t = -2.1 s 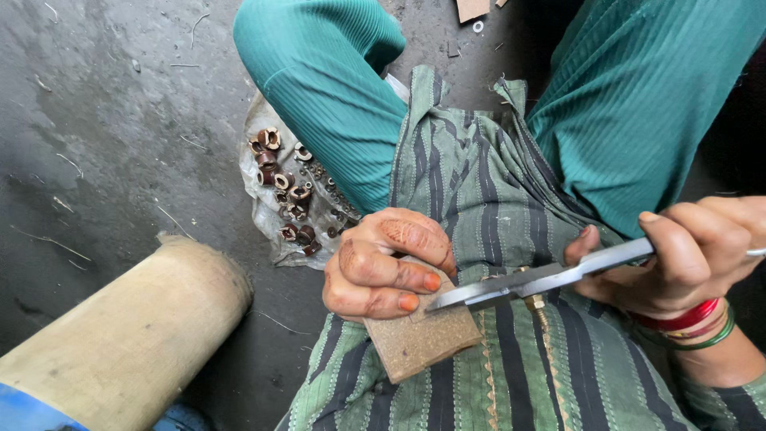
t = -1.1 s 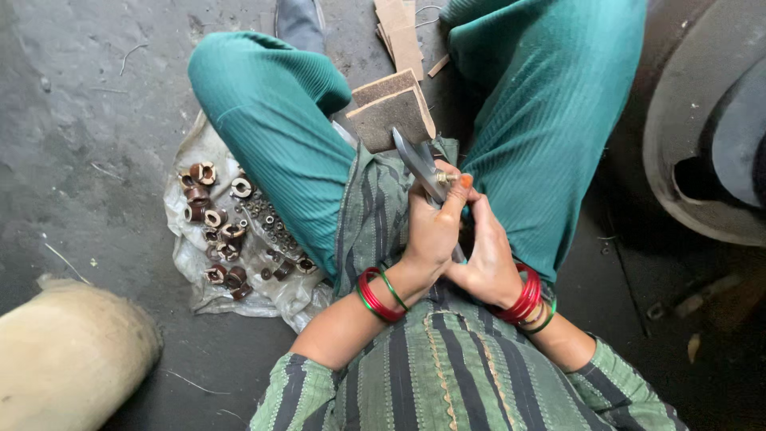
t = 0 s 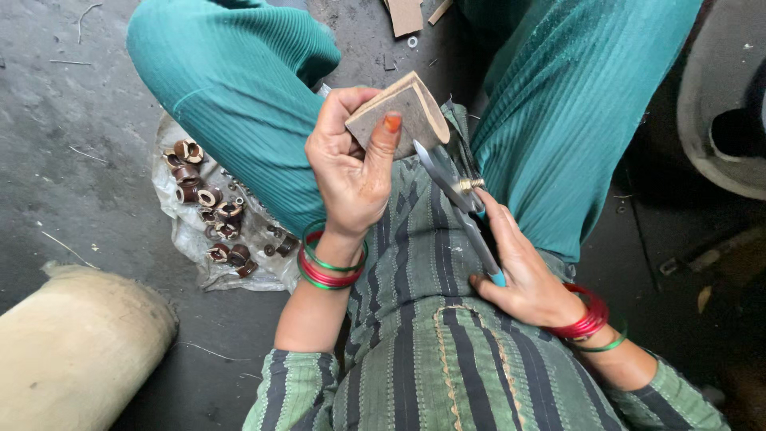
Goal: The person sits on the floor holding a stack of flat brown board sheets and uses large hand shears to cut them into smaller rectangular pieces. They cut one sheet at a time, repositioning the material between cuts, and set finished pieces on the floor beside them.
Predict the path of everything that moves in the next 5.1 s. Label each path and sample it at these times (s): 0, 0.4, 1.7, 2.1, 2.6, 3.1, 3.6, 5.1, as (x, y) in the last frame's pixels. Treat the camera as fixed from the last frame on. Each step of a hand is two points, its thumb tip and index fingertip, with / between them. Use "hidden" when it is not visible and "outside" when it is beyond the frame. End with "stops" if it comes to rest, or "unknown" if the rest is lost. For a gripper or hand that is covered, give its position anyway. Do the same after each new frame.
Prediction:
large metal shears with teal handles: (464, 204) (455, 222) (483, 289) (492, 299) (483, 295) (447, 205) (463, 208) (496, 225)
folded brown board sheet: (397, 117) (397, 142) (378, 365) (371, 377) (371, 360) (414, 118) (446, 113) (470, 144)
left hand: (397, 115)/(387, 103) (398, 140)/(381, 135) (350, 356)/(358, 348) (326, 365)/(348, 364) (354, 351)/(351, 338) (431, 127)/(394, 119) (459, 105)/(439, 110) (474, 126)/(461, 135)
right hand: (473, 279)/(477, 189) (462, 275)/(477, 202) (496, 254)/(535, 234) (506, 258)/(547, 247) (499, 261)/(529, 240) (450, 242)/(457, 190) (444, 284)/(475, 194) (492, 298)/(480, 201)

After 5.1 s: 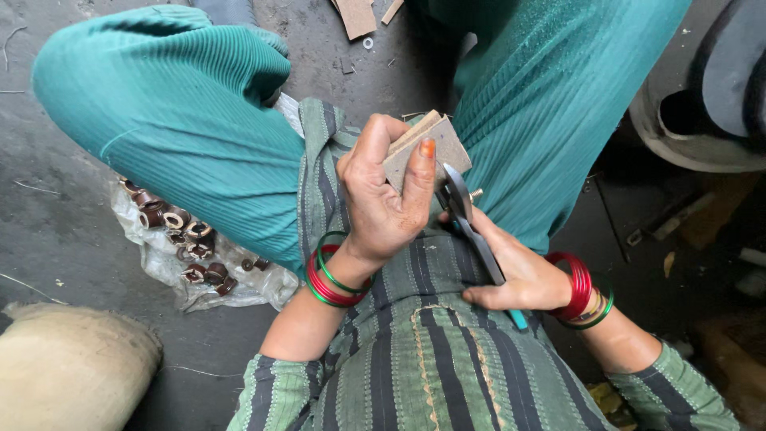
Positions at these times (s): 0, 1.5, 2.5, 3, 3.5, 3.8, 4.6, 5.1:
large metal shears with teal handles: (467, 224) (413, 240) (382, 124) (368, 112) (360, 111) (355, 110) (355, 79) (403, 131)
folded brown board sheet: (427, 153) (290, 241) (312, 68) (302, 46) (290, 42) (285, 42) outside (327, 13)
left hand: (430, 135)/(418, 144) (436, 297)/(441, 259) (409, 98)/(399, 108) (398, 104)/(397, 105) (391, 101)/(389, 103) (387, 97)/(387, 99) (386, 55)/(384, 58) (328, 4)/outside
right hand: (470, 297)/(449, 201) (432, 242)/(482, 192) (413, 204)/(425, 128) (396, 185)/(406, 122) (395, 180)/(405, 131) (391, 177)/(403, 132) (391, 163)/(401, 117) (440, 250)/(404, 156)

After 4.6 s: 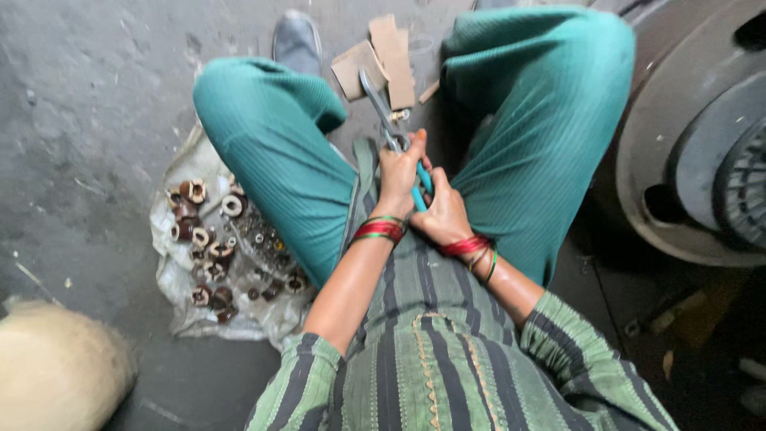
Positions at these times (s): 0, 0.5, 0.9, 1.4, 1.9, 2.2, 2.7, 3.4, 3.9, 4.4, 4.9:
large metal shears with teal handles: (396, 138) (432, 178) (456, 199) (452, 177) (461, 193) (454, 209) (441, 197) (443, 204) (444, 203) (443, 208) (445, 201)
folded brown board sheet: (359, 69) (393, 84) (369, 61) (381, 79) (401, 94) (409, 109) (387, 116) (389, 124) (383, 136) (399, 148) (399, 135)
left hand: (424, 123)/(422, 126) (396, 78)/(380, 53) (339, 28)/(367, 52) (353, 50)/(370, 74) (402, 78)/(390, 89) (410, 92)/(406, 101) (358, 83)/(368, 117) (367, 100)/(379, 135) (359, 120)/(378, 151) (366, 133)/(380, 167) (371, 117)/(383, 150)
right hand: (414, 209)/(427, 173) (451, 282)/(430, 199) (500, 306)/(433, 253) (491, 291)/(449, 234) (519, 296)/(465, 247) (513, 308)/(462, 262) (486, 291)/(467, 276) (475, 291)/(469, 283) (477, 286)/(472, 280) (441, 261)/(443, 233) (438, 256)/(442, 240)

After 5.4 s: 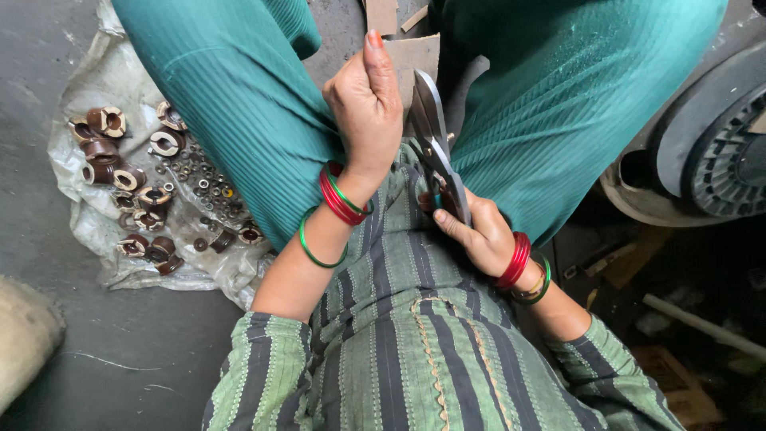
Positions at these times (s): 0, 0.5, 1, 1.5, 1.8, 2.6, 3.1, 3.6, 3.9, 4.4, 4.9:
large metal shears with teal handles: (439, 162) (443, 168) (440, 151) (449, 133) (456, 128) (457, 165) (465, 163) (459, 183) (444, 167) (441, 163) (553, 79)
folded brown board sheet: (401, 78) (410, 91) (412, 74) (427, 46) (443, 21) (441, 54) (453, 72) (452, 84) (435, 63) (413, 52) (448, 161)
left hand: (375, 36)/(382, 74) (385, 59)/(386, 96) (377, 36)/(393, 83) outside/(405, 41) outside/(413, 7) outside/(418, 32) (451, 12)/(429, 61) (472, 37)/(433, 69) (450, 1)/(418, 48) outside/(397, 14) (513, 89)/(469, 81)
right hand: (434, 215)/(425, 196) (440, 220)/(429, 206) (435, 203)/(438, 174) (430, 192)/(435, 174) (438, 203)/(436, 171) (482, 259)/(456, 188) (473, 248)/(460, 180) (454, 238)/(439, 237) (444, 224)/(435, 231) (440, 243)/(445, 237) (463, 171)/(467, 143)

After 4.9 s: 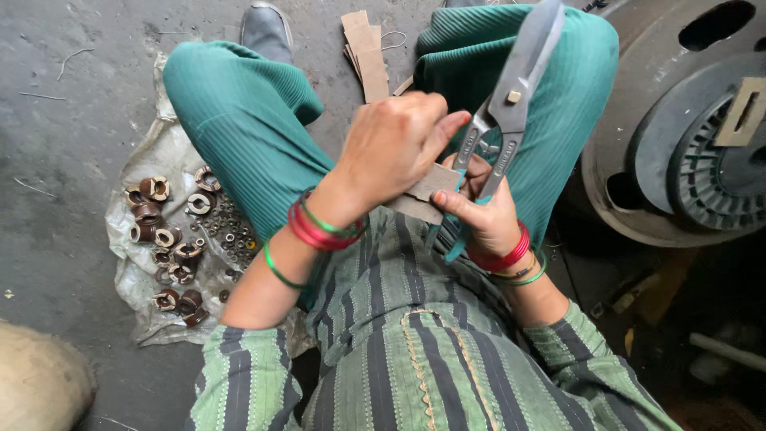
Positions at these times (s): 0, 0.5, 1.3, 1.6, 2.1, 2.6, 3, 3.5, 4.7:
large metal shears with teal handles: (502, 117) (487, 134) (409, 221) (410, 239) (424, 259) (420, 216) (431, 219) (423, 234) (413, 210)
folded brown board sheet: (425, 189) (384, 165) (324, 138) (343, 159) (375, 187) (363, 126) (400, 116) (385, 142) (367, 120)
left hand: (462, 125)/(430, 124) (404, 191)/(416, 139) (360, 172)/(357, 109) (377, 215)/(395, 156) (412, 255)/(432, 191) (401, 205)/(429, 141) (375, 77)/(439, 104) (400, 121)/(421, 132) (369, 93)/(400, 110)
right hand: (440, 198)/(443, 175) (445, 221)/(429, 173) (452, 296)/(399, 236) (452, 309)/(404, 240) (423, 304)/(412, 291) (410, 262)/(409, 255) (442, 282)/(415, 235) (436, 298)/(404, 250) (440, 281)/(406, 241)

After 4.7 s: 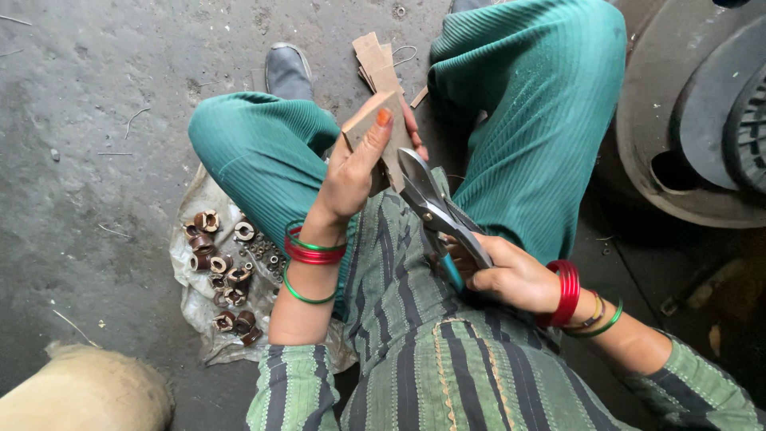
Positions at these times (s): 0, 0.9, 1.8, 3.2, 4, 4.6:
large metal shears with teal handles: (439, 218) (439, 218) (442, 220) (449, 200) (453, 198) (460, 202)
folded brown board sheet: (378, 138) (390, 153) (397, 162) (373, 109) (405, 148) (412, 153)
left hand: (377, 112)/(410, 124) (358, 120)/(414, 133) (358, 128)/(423, 145) (352, 63)/(377, 94) (384, 101)/(390, 128) (417, 87)/(404, 121)
right hand: (474, 287)/(435, 250) (456, 290)/(432, 263) (465, 283)/(429, 240) (477, 264)/(452, 222) (476, 250)/(452, 216) (485, 279)/(459, 222)

